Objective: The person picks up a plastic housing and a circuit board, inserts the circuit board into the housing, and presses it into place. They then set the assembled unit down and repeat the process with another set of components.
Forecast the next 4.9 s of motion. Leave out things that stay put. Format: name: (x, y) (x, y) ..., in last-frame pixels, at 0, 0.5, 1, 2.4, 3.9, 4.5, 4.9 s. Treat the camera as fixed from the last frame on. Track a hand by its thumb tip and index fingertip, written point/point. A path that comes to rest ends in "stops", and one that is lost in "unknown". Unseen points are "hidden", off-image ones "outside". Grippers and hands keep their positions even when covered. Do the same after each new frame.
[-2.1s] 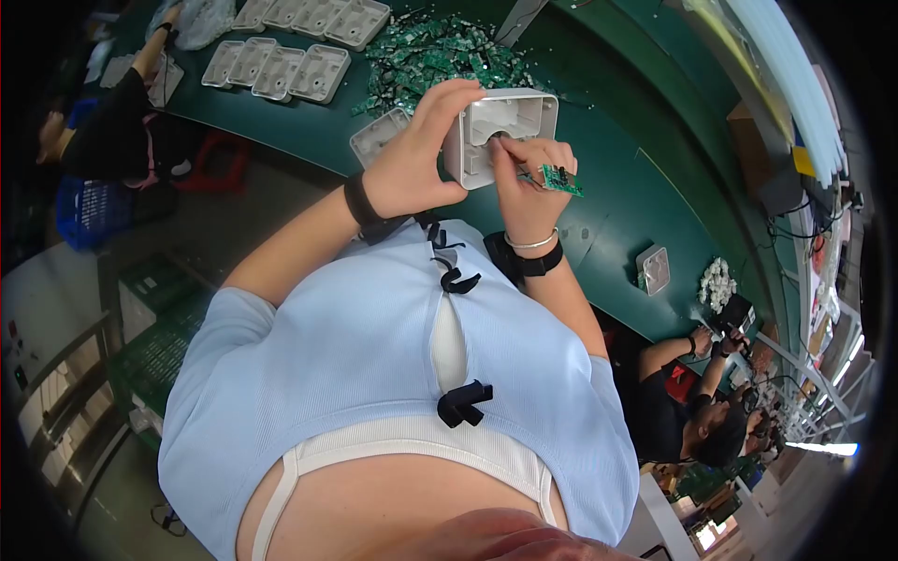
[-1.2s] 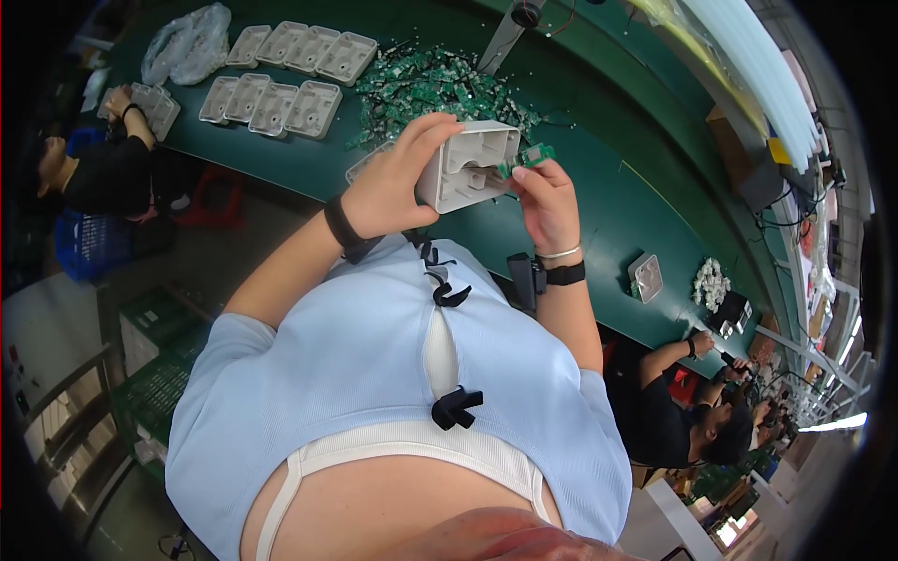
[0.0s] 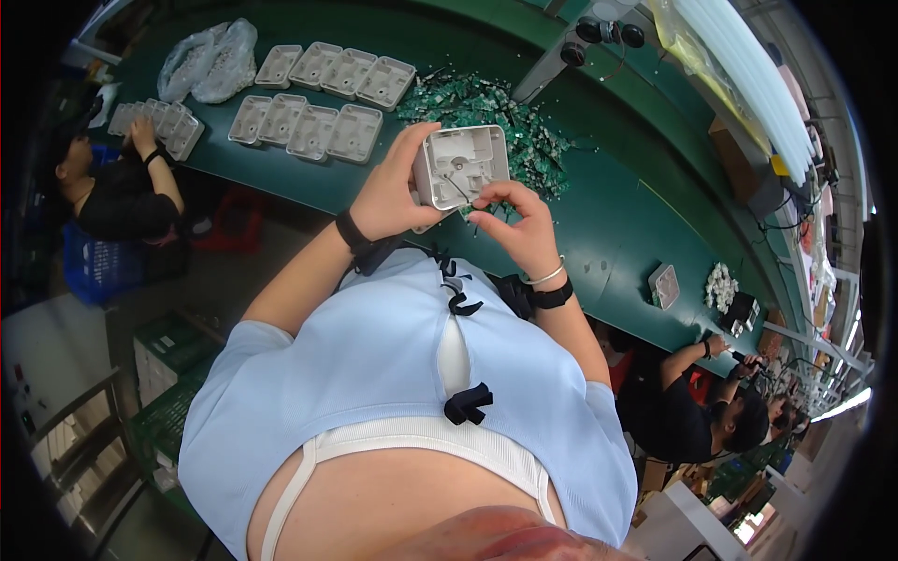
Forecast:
white plastic housing: (462, 165) (506, 183) (585, 235) (665, 289) stops
white plastic housing: (416, 193) (416, 193) (416, 193) (412, 205) (460, 158) (486, 161) (492, 163)
green circuit board with wire: (480, 209) (490, 219) (562, 261) (647, 300) (647, 300) hidden hidden
green circuit board with wire: hidden hidden hidden (527, 215) (564, 151) (525, 143) (530, 146)
left hand: (441, 208)/(440, 127) (455, 218)/(460, 143) (464, 228)/(463, 166) (396, 241)/(381, 188) (437, 195)/(422, 118) (465, 202)/(454, 118) (468, 205)/(461, 120)
right hand: (479, 212)/(480, 200) (479, 222)/(479, 207) (561, 259)/(561, 257) (529, 222)/(530, 216) (550, 156)/(548, 151) (484, 176)/(482, 171) (478, 182)/(477, 173)

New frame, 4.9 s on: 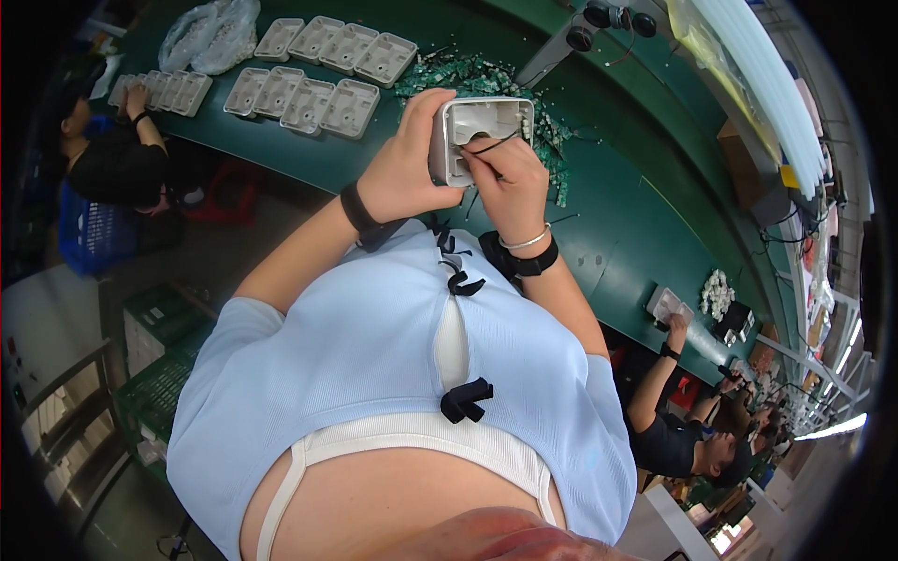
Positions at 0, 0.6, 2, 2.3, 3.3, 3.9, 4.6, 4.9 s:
white plastic housing: (483, 139) (472, 141) (450, 141) (436, 146) (644, 295) stops
white plastic housing: (349, 108) (349, 108) (349, 108) (349, 108) (344, 111) (366, 166) (398, 143) (448, 134)
green circuit board with wire: (526, 126) (514, 132) (461, 185) (438, 196) (625, 305) hidden hidden hidden
green circuit board with wire: hidden hidden hidden (539, 220) (539, 220) (539, 220) (523, 163) (499, 130)
left hand: (456, 183)/(454, 94) (443, 181)/(442, 95) (431, 184)/(421, 108) (424, 193)/(417, 122) (348, 142)/(338, 133) (362, 205)/(358, 184) (388, 183)/(354, 126) (427, 175)/(410, 104)
right hand: (469, 160)/(468, 150) (522, 148)/(531, 137) (457, 188)/(456, 173) (440, 190)/(438, 180) (630, 304)/(635, 299) (561, 237)/(566, 227) (519, 171)/(521, 163) (471, 158)/(473, 153)

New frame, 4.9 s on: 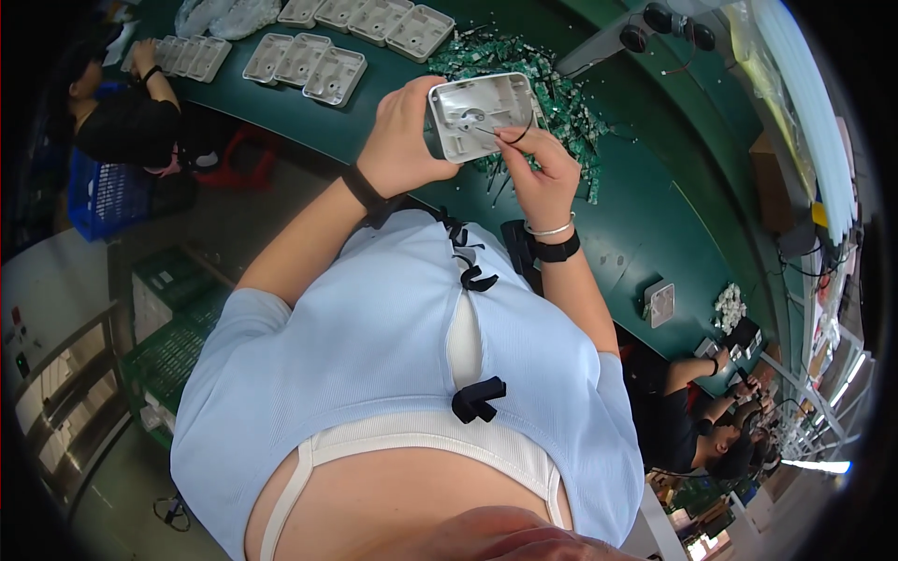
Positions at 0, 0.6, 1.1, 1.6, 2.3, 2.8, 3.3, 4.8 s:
white plastic housing: (481, 116) (519, 129) (530, 137) (527, 147) (531, 146) (517, 138) (474, 108) (648, 277)
white plastic housing: (334, 76) (334, 76) (334, 76) (334, 76) (334, 76) (334, 76) (334, 76) (377, 106)
white plastic housing: (302, 59) (302, 59) (302, 59) (302, 59) (302, 59) (302, 59) (302, 59) (344, 86)
green circuit board with wire: (535, 118) (529, 118) (539, 126) (540, 132) (506, 152) (504, 181) (478, 159) hidden
left hand: (454, 157)/(442, 81) (472, 166)/(464, 89) (473, 181)/(459, 95) (468, 181)/(464, 101) (470, 187)/(454, 97) (459, 174)/(449, 94) (450, 163)/(431, 86) (368, 136)/(349, 107)
right hand: (503, 143)/(506, 139) (496, 147)/(500, 141) (497, 164)/(501, 151) (526, 133)/(537, 126) (505, 161)/(498, 145) (499, 187)/(488, 176) (472, 173)/(474, 157) (626, 285)/(626, 286)

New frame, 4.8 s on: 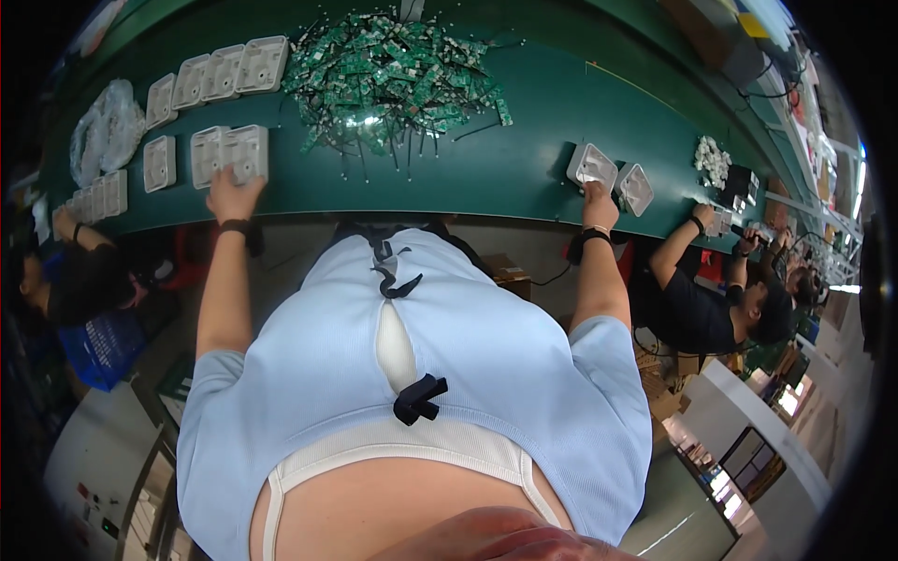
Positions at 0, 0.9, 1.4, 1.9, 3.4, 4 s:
white plastic housing: (247, 153) (302, 178) (299, 152) (334, 137) (320, 145) (323, 140)
white plastic housing: (209, 156) (253, 168) (217, 200) stops
green circuit board with wire: (502, 112) (502, 112) (512, 82) (400, 80) (355, 98) (370, 154)
left hand: (259, 180)/(232, 165) (315, 213)/(287, 187) (313, 194)/(265, 137) (342, 175)/(298, 93) (345, 179)/(299, 99) (342, 176)/(295, 105)
right hand: (585, 185)/(586, 186) (469, 134)/(480, 129) (504, 108)/(495, 105) (377, 131)/(372, 126) (370, 101)/(366, 81) (363, 168)/(353, 149)

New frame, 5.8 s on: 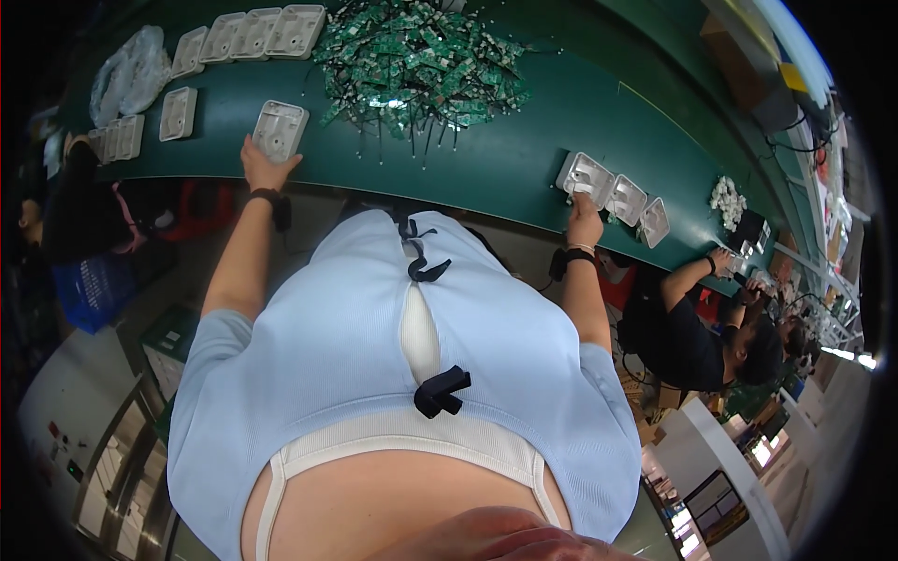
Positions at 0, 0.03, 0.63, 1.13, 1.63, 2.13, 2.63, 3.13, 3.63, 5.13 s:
white plastic housing: (279, 130) (279, 130) (299, 154) (316, 130) (366, 82) (362, 80) (364, 79) (362, 83) (367, 90) (360, 103)
green circuit board with wire: hidden hidden hidden (551, 54) (492, 58) (447, 56) (422, 65) (383, 60) (399, 63) (425, 77)
left hand: (300, 156)/(251, 131) (299, 155)/(250, 132) (301, 187)/(259, 154) (318, 172)/(272, 124) (360, 127)/(317, 56) (361, 124)/(325, 48) (364, 121)/(323, 49) (365, 120)/(324, 52) (370, 128)/(330, 58) (361, 143)/(330, 71)
right hand: (575, 198)/(576, 192) (578, 199)/(578, 193) (540, 51)/(534, 41) (540, 73)/(538, 70) (440, 89)/(440, 82) (388, 84)/(393, 78) (385, 77)/(395, 70) (364, 98)/(370, 89) (372, 102)/(376, 93) (412, 89)/(419, 72)

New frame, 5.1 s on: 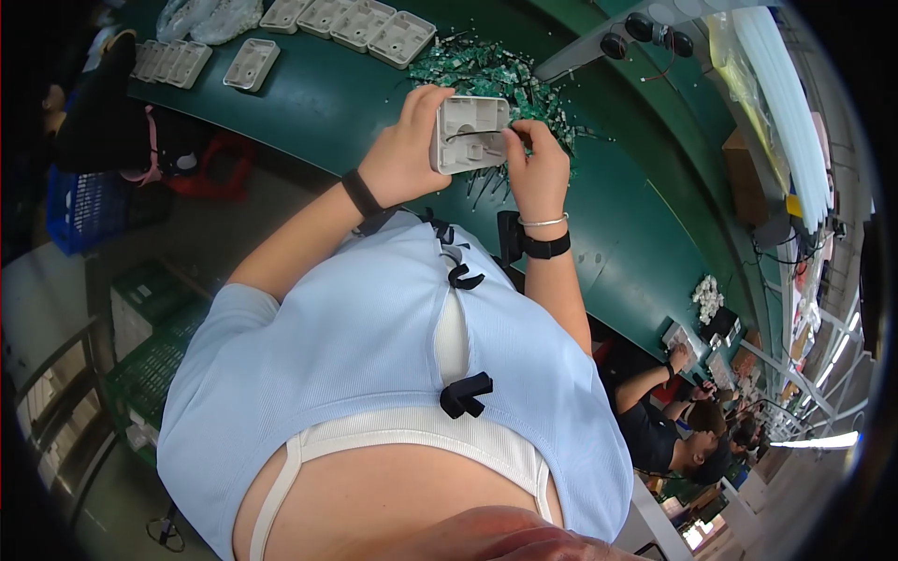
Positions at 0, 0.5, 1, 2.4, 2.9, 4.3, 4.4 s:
white plastic housing: (470, 133) (464, 127) (435, 112) (620, 293) (629, 284) (649, 288) (649, 288)
white plastic housing: (251, 65) (251, 65) (251, 65) (338, 130) (376, 166) (507, 137) (522, 142)
green circuit board with wire: (516, 132) (475, 171) (458, 151) hidden hidden hidden hidden
left hand: (444, 167)/(451, 92) (451, 163)/(434, 85) (429, 151)/(409, 76) (333, 162)/(303, 127) (367, 201)/(335, 163) (464, 167)/(458, 95) (473, 169)/(473, 97)
right hand: (502, 137)/(513, 126) (461, 178)/(468, 164) (450, 153)/(452, 140) (612, 304)/(612, 302) (618, 292)/(623, 286) (528, 150)/(528, 145) (516, 151)/(517, 148)

